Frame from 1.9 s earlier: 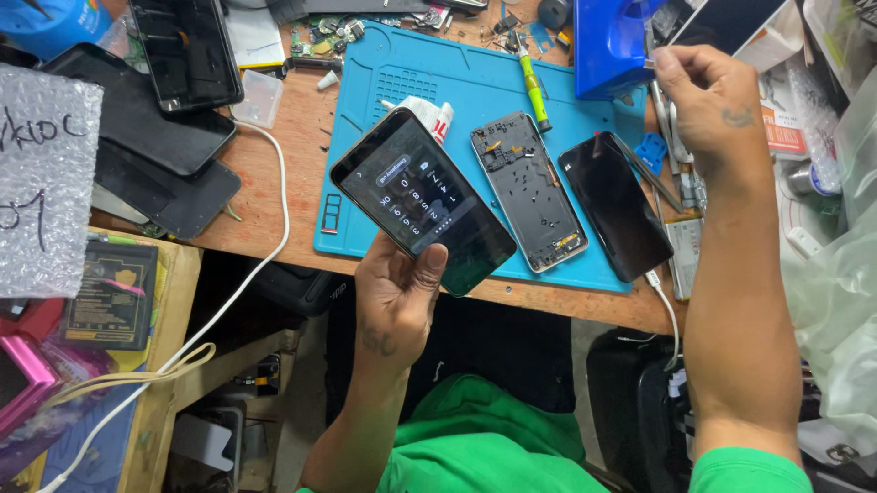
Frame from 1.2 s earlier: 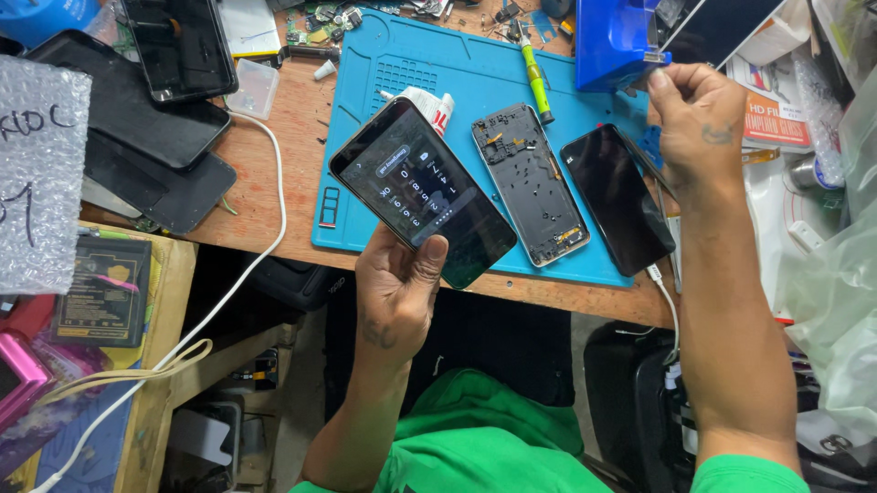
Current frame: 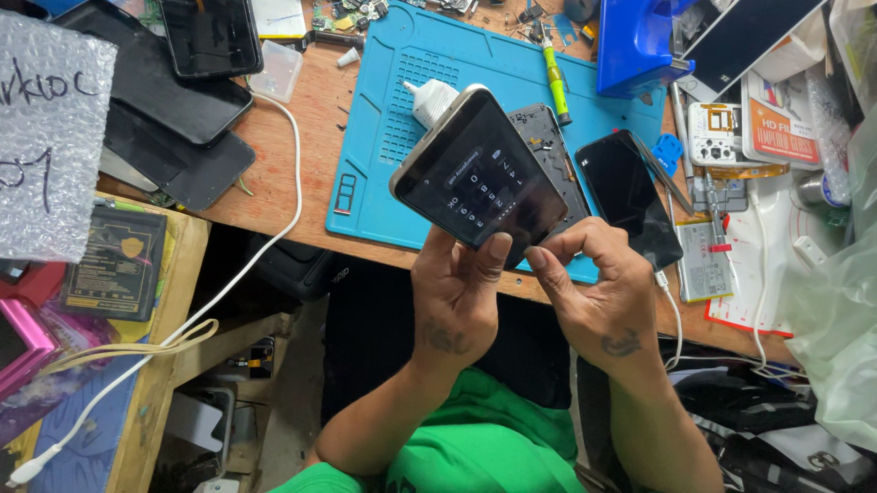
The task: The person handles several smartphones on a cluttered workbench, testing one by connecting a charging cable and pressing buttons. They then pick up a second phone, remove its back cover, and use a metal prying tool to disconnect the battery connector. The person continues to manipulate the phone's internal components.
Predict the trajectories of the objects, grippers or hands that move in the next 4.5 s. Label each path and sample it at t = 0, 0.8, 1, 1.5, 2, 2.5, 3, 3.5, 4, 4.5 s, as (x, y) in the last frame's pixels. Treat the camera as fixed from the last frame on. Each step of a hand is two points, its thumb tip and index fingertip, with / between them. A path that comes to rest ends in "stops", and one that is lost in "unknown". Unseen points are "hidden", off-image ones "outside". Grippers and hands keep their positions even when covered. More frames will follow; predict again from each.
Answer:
black smartphone with silver edge: (478, 175) (473, 175) (474, 181) (506, 199) (488, 195) (491, 192) (489, 193) (464, 192) stops
left hand: (504, 243)/(497, 206) (486, 228)/(484, 197) (479, 221)/(487, 197) (494, 242)/(504, 246) (496, 243)/(498, 207) (513, 245)/(506, 203) (509, 245)/(511, 214) (495, 234)/(485, 185) (498, 231)/(488, 197) (490, 223)/(478, 181)
right hand: (528, 255)/(546, 257) (538, 270)/(540, 246) (535, 273)/(538, 246) (551, 271)/(564, 254) (577, 251)/(588, 229) (547, 268)/(566, 231) (537, 270)/(559, 244) (659, 213)/(669, 195) (716, 65)/(708, 53) (567, 275)/(552, 253)

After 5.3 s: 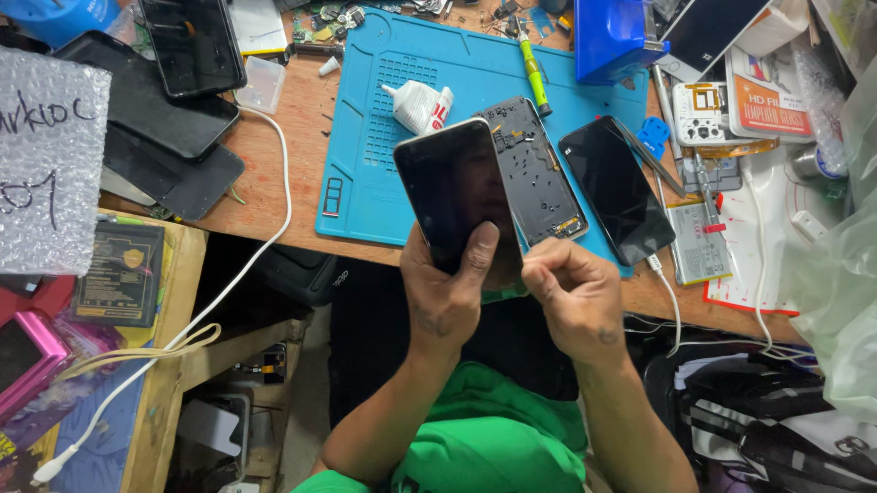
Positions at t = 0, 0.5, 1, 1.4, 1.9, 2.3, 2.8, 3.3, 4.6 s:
black smartphone with silver edge: (462, 205) (462, 206) (488, 225) (522, 236) (526, 292) (504, 287) (510, 295) (499, 269) (460, 260)
left hand: (490, 234)/(479, 215) (492, 229)/(481, 210) (514, 256)/(505, 226) (458, 269)/(509, 255) (540, 282)/(540, 250) (520, 275)/(517, 253) (528, 289)/(525, 256) (515, 255)/(509, 226) (462, 242)/(458, 212)
right hand: (531, 268)/(533, 279) (539, 325)/(539, 275) (514, 317)/(546, 217) (588, 264)/(592, 234) (603, 255)/(581, 211) (547, 285)/(545, 269) (565, 223)/(552, 272) (543, 250)/(537, 244) (746, 57)/(710, 88)

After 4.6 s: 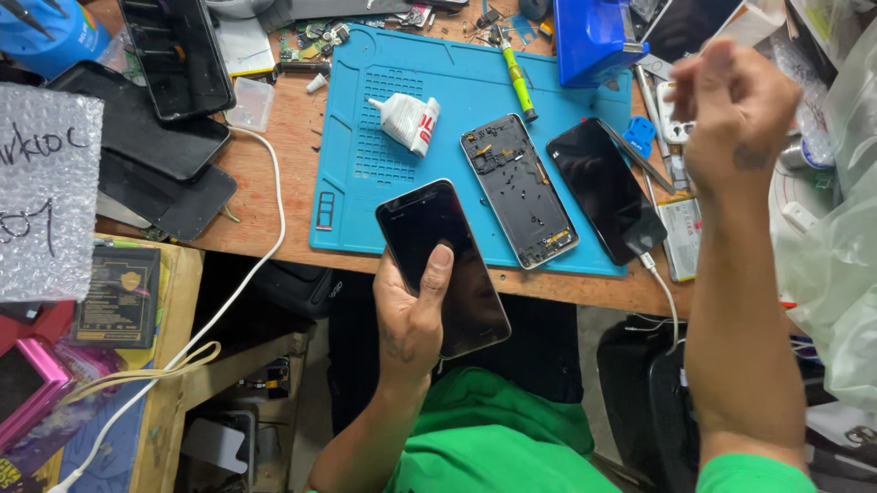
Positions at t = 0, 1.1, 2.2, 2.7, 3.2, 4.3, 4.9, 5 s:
black smartphone with silver edge: (443, 268) (442, 268) (484, 281) (478, 286) (496, 307) (439, 256) (435, 250) (440, 247)
left hand: (443, 251)/(439, 220) (447, 252)/(443, 217) (501, 284)/(489, 257) (495, 284)/(495, 254) (499, 291)/(518, 278) (449, 262)/(445, 230) (458, 271)/(439, 215) (468, 273)/(447, 212)
right hand: (714, 52)/(682, 83) (644, 55)/(642, 59) (522, 252)/(542, 238) (533, 262)/(516, 238) (532, 291)/(531, 263) (637, 27)/(641, 33) (621, 79)/(623, 80) (631, 98)/(629, 95)

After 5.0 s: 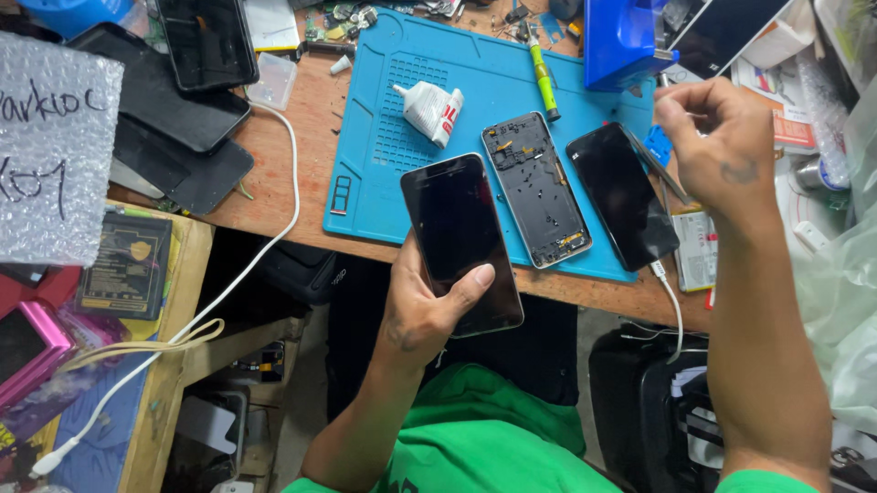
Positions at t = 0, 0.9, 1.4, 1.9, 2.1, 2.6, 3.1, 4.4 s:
black smartphone with silver edge: (462, 244) (497, 255) (498, 269) (510, 289) (517, 292) (465, 254) (460, 243) (480, 236)
left hand: (489, 273)/(470, 209) (519, 296)/(504, 240) (533, 288)/(515, 243) (534, 319)/(534, 256) (537, 323)/(544, 259) (497, 263)/(482, 225) (477, 251)/(471, 212) (490, 245)/(483, 207)
right hand: (664, 106)/(662, 103) (545, 286)/(553, 278) (545, 294)/(557, 282) (540, 317)/(562, 298) (535, 304)/(562, 279) (678, 43)/(674, 35) (665, 70)/(662, 68) (522, 303)/(536, 294)

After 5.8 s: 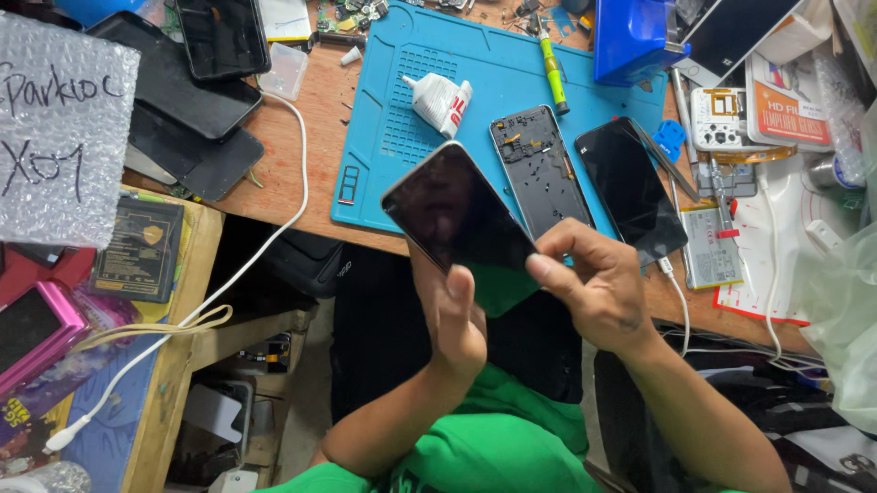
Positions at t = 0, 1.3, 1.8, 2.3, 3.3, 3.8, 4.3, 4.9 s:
black smartphone with silver edge: (463, 227) (492, 265) (512, 270) (523, 273) (512, 284) (525, 310) (499, 285) (478, 255)
left hand: (458, 277)/(433, 199) (484, 241)/(500, 229) (519, 257)/(526, 229) (532, 268)/(534, 244) (543, 281)/(528, 274) (524, 297)/(545, 290) (509, 276)/(511, 243) (494, 254)/(486, 215)
right hand: (536, 262)/(536, 266) (675, 68)/(673, 68) (608, 221)/(615, 215) (571, 251)/(594, 239) (555, 290)/(561, 278) (550, 299)/(571, 274) (713, 79)/(709, 85) (689, 17)/(680, 26)

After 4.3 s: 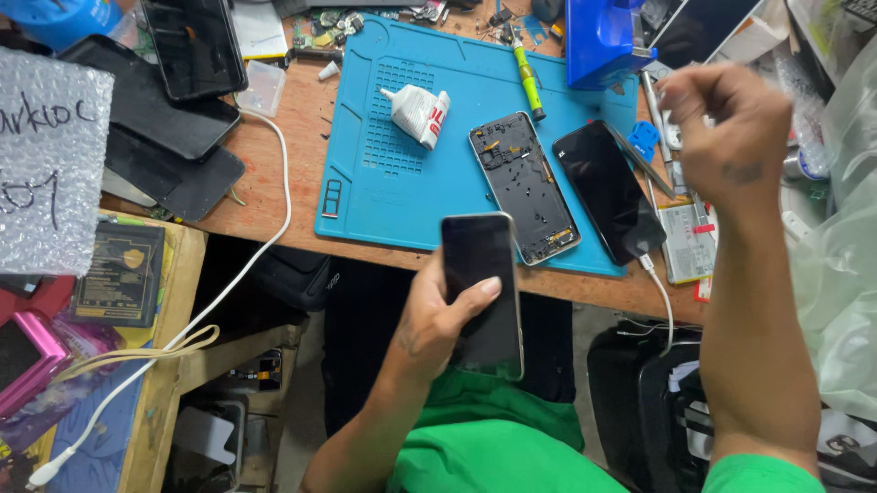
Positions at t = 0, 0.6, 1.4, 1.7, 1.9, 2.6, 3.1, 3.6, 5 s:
black smartphone with silver edge: (482, 294) (460, 267) (468, 253) (483, 256) (492, 257) (489, 254) (494, 262) (494, 270) (459, 246)
left hand: (491, 285)/(492, 252) (475, 265)/(466, 227) (483, 273)/(466, 202) (493, 265)/(484, 211) (489, 249)/(491, 218) (498, 246)/(495, 224) (523, 268)/(516, 223) (523, 275)/(512, 223) (472, 249)/(452, 194)
right hand: (672, 87)/(669, 93) (647, 29)/(640, 38) (641, 137)/(641, 136) (567, 273)/(576, 256) (550, 281)/(552, 268) (537, 271)/(545, 252) (539, 274)/(545, 265) (565, 204)/(582, 191) (628, 74)/(632, 71)

